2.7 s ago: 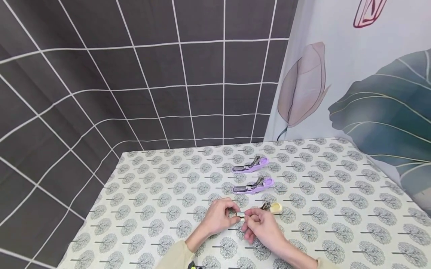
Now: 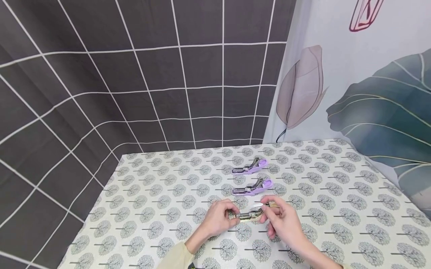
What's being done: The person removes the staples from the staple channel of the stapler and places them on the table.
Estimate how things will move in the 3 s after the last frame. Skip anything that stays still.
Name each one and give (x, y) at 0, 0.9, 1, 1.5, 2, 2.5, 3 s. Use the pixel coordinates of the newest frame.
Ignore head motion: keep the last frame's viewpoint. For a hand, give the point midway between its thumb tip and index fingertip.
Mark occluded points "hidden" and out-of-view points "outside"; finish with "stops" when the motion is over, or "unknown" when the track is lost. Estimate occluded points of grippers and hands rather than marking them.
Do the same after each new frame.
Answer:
strip of silver staples: (258, 205) (281, 201) (283, 201) (289, 204) (290, 212) (289, 215) (288, 215)
right hand: (264, 206) (288, 202) (290, 201) (296, 205) (295, 212) (295, 216) (296, 218)

